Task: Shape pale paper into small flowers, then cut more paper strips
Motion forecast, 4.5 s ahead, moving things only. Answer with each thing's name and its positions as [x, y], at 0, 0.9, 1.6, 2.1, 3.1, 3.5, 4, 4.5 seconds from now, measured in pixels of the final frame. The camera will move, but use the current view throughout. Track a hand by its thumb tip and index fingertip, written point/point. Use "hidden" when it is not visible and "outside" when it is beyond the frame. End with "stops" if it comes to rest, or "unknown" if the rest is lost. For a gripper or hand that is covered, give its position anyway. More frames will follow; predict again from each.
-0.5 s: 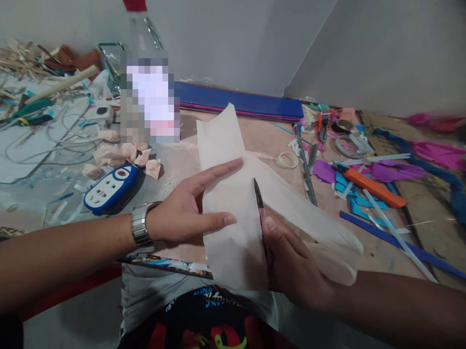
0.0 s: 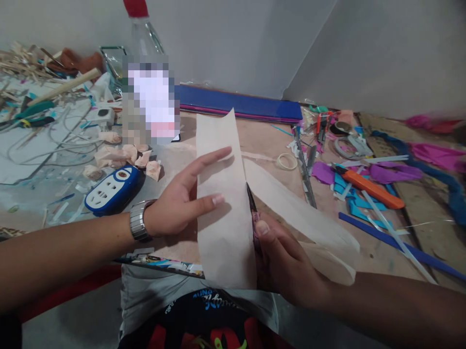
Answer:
pale folded paper sheet: [224, 199] [205, 197] [213, 203] [218, 205] stops
pink-handled scissors: [254, 215] [242, 230] [246, 225] [250, 220] stops
pale paper offcut strip: [304, 217] [294, 220] [302, 230] stops
left hand: [227, 200]/[232, 150] [217, 174]/[216, 152] [227, 198]/[229, 158] [232, 209]/[234, 156] [232, 209]/[231, 153] stops
right hand: [254, 217]/[247, 240] [245, 226]/[234, 248] [247, 225]/[236, 247] [249, 222]/[235, 243] [246, 225]/[240, 244] [246, 225]/[242, 242] [247, 226]/[244, 246] [244, 226]/[241, 241]

